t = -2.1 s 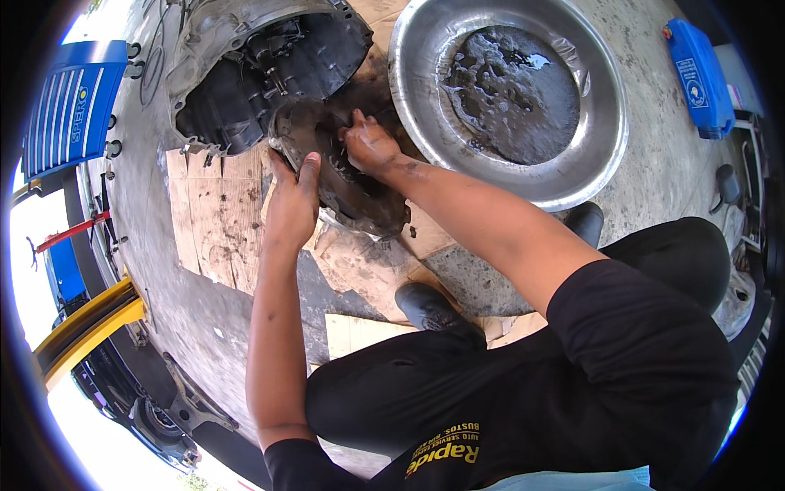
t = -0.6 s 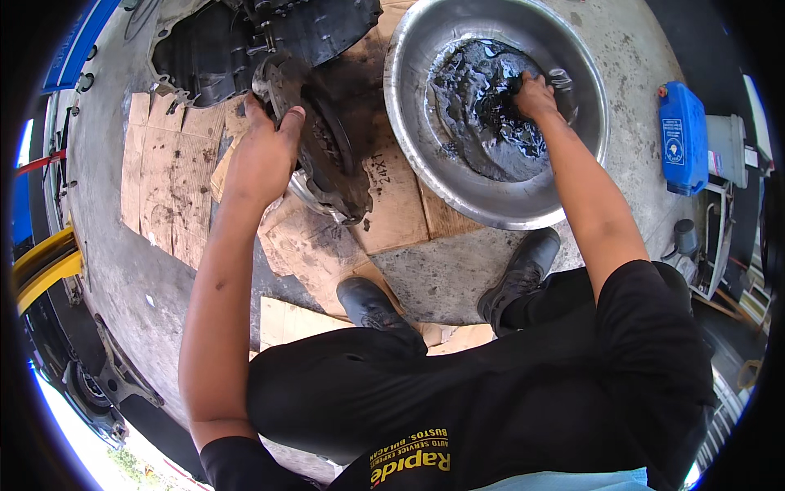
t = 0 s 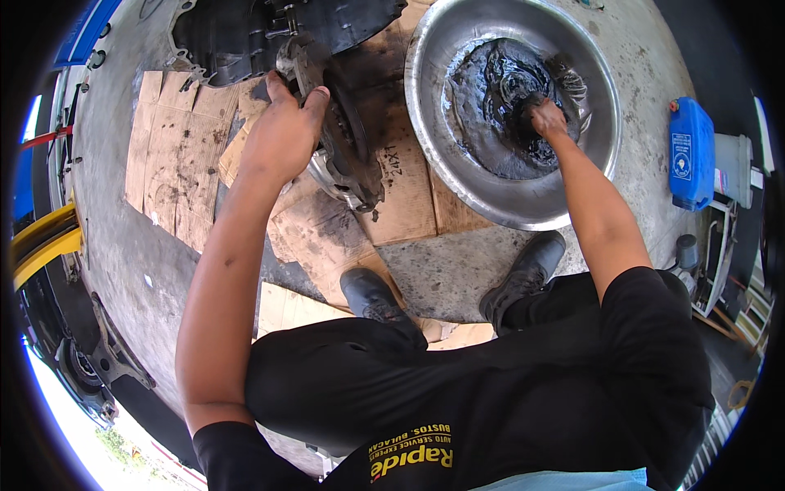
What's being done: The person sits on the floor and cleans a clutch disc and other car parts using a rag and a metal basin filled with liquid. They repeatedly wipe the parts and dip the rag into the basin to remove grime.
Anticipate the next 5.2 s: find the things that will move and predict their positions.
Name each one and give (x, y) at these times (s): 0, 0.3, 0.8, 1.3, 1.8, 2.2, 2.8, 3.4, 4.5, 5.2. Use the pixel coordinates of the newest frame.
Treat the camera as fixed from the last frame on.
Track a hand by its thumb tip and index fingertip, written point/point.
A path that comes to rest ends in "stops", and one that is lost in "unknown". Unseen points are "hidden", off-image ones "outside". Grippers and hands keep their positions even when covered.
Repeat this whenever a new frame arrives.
dark wet rag: (525, 115) (519, 99) (505, 116) (522, 99) (499, 69) (363, 70) (353, 137) (349, 111) (353, 133) (335, 140)
left hand: (318, 89)/(284, 81) (313, 100)/(303, 87) (311, 100)/(268, 83) (325, 96)/(269, 91) (317, 95)/(262, 82) (308, 94)/(257, 85) (298, 108)/(284, 94) (297, 107)/(305, 89) (292, 111)/(262, 96) (291, 112)/(254, 95)
right hand: (532, 112)/(538, 103) (525, 94)/(537, 80) (511, 115)/(530, 94) (522, 74)/(537, 80) (510, 79)/(518, 50) (381, 76)/(375, 32) (364, 134)/(362, 123) (358, 122)/(359, 110) (353, 127)/(362, 115) (357, 152)/(355, 146)

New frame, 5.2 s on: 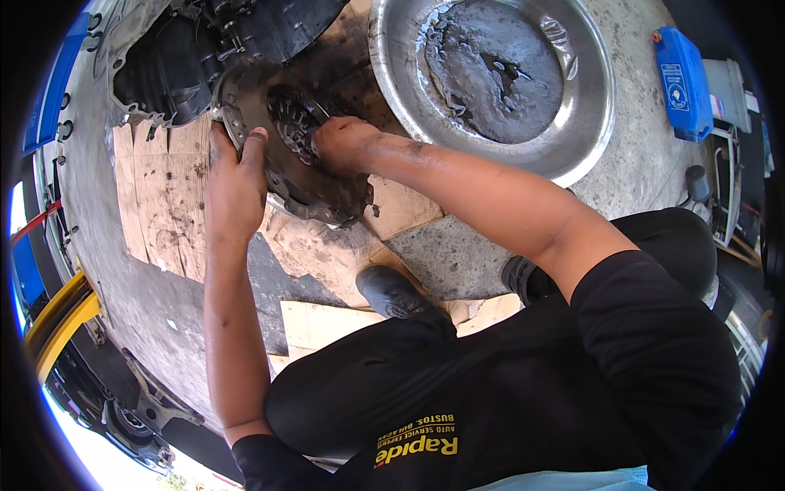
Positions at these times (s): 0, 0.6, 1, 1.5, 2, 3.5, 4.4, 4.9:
dark wet rag: (315, 145) (312, 144) (301, 99) (279, 113) (314, 132) (294, 121) (278, 100) (305, 157)
left hand: (257, 134)/(218, 125) (244, 145)/(230, 129) (237, 155)/(244, 128) (251, 147)/(235, 118) (237, 156)/(241, 141) (237, 154)/(246, 125) (248, 106)/(235, 97) (239, 126)/(232, 115)
right hand: (341, 152)/(337, 145) (328, 164)/(320, 156) (316, 114)/(303, 100) (270, 125)/(277, 94) (326, 143)/(310, 128) (290, 121)/(295, 107) (300, 120)/(291, 110) (321, 155)/(320, 151)

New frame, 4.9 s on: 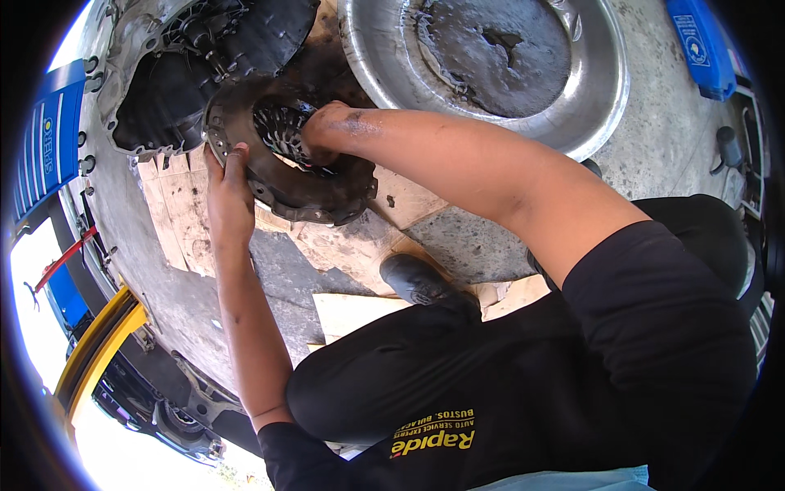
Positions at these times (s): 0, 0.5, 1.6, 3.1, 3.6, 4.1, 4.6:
dark wet rag: (316, 155) (308, 122) (314, 149) (321, 167) (303, 104) (298, 111) (328, 92)
left hand: (236, 144)/(232, 131) (239, 152)/(237, 136) (237, 152)/(239, 143) (243, 159)/(247, 137) (246, 146)/(250, 121) (244, 152)/(235, 135) (235, 142)/(233, 132)
right hand: (331, 151)/(331, 146) (287, 129)/(271, 120) (323, 128)/(311, 119) (339, 160)/(343, 160) (306, 97)/(303, 90) (326, 116)/(325, 97) (328, 109)/(330, 98)

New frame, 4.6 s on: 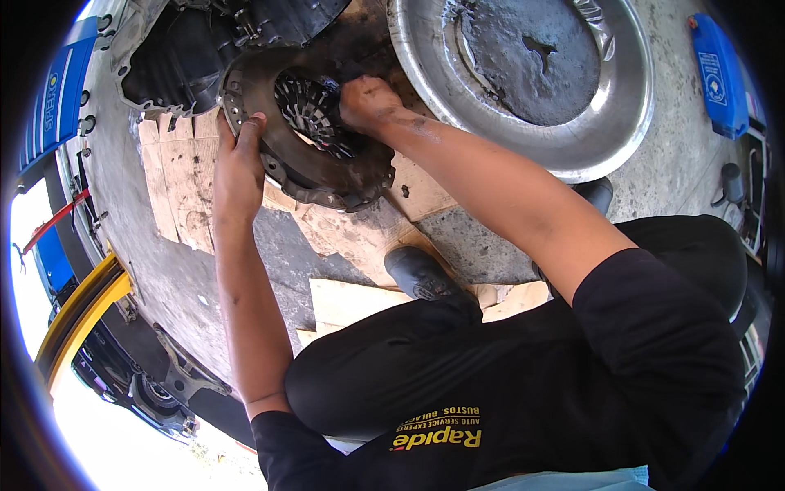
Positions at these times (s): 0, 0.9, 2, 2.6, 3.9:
round metal clutch pressure plate: (307, 125) (296, 126) (295, 116) (300, 118) (312, 107)
dark wet rag: (347, 76) (376, 174) (287, 167) (350, 165) (354, 199)
left hand: (252, 115)/(248, 106) (211, 126)/(230, 118) (221, 112)/(239, 96) (231, 104)/(235, 90) (252, 82)/(244, 73)
right hand: (346, 94)/(348, 83) (354, 161)/(341, 150) (306, 191)/(316, 168) (351, 154)/(349, 134) (338, 161)/(347, 161)

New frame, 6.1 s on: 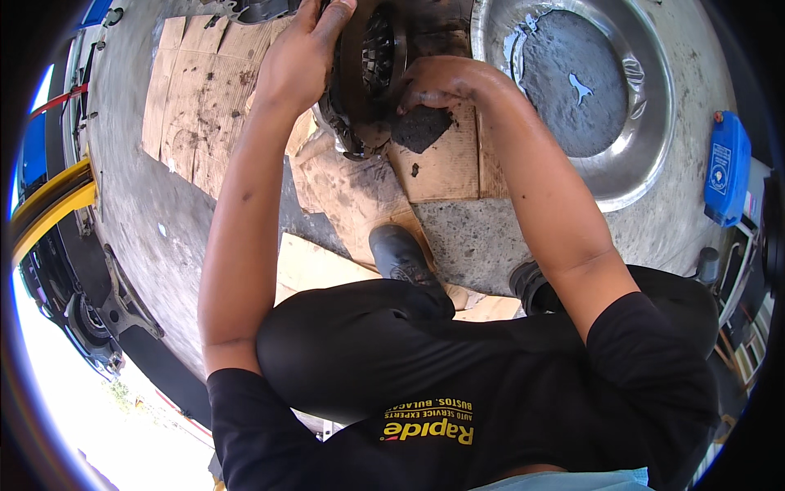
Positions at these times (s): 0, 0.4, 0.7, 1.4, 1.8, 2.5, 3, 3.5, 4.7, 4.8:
round metal clutch pressure plate: (365, 68) (385, 89) (390, 64) (436, 49) (430, 48) (443, 74) (418, 51) (406, 30) (380, 54) (392, 46)
dark wet rag: (420, 124) (428, 117) (524, 49) (580, 94) (573, 115) (587, 95) (576, 109) (580, 93) (574, 88) (602, 85)
left hand: (342, 2)/outside outside outside outside outside outside (407, 7)/outside outside outside outside
right hand: (405, 96)/(404, 91) (415, 103)/(414, 89) (529, 46)/(522, 18) (581, 103)/(606, 70) (577, 95)/(584, 98) (591, 100)/(607, 74) (581, 98)/(600, 84) (579, 97)/(596, 72) (590, 83)/(601, 69) (593, 79)/(602, 69)

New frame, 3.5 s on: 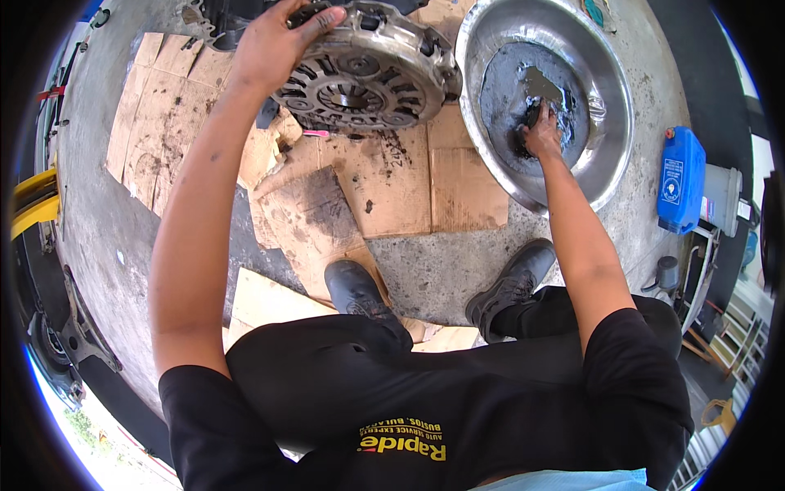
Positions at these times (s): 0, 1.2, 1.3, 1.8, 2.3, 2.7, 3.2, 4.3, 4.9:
round metal clutch pressure plate: (362, 71) (336, 94) (348, 87) (349, 96) (353, 91) (356, 86) (361, 85) stops
dark wet rag: (527, 125) (521, 120) (548, 115) (521, 123) (540, 119) (546, 108) (394, 111) (406, 115) (409, 121)
left hand: (343, 18)/(305, 9) (307, 6)/(287, 24) (315, 1)/(293, 20) outside/(319, 11) outside/(318, 1) outside outside outside outside
right hand: (526, 128)/(543, 103) (536, 114)/(548, 100) (540, 110)/(549, 100) (533, 112)/(539, 108) (551, 99)/(552, 108) (542, 103)/(563, 84) (387, 121)/(406, 103) (421, 128)/(419, 107) (412, 139)/(413, 112)

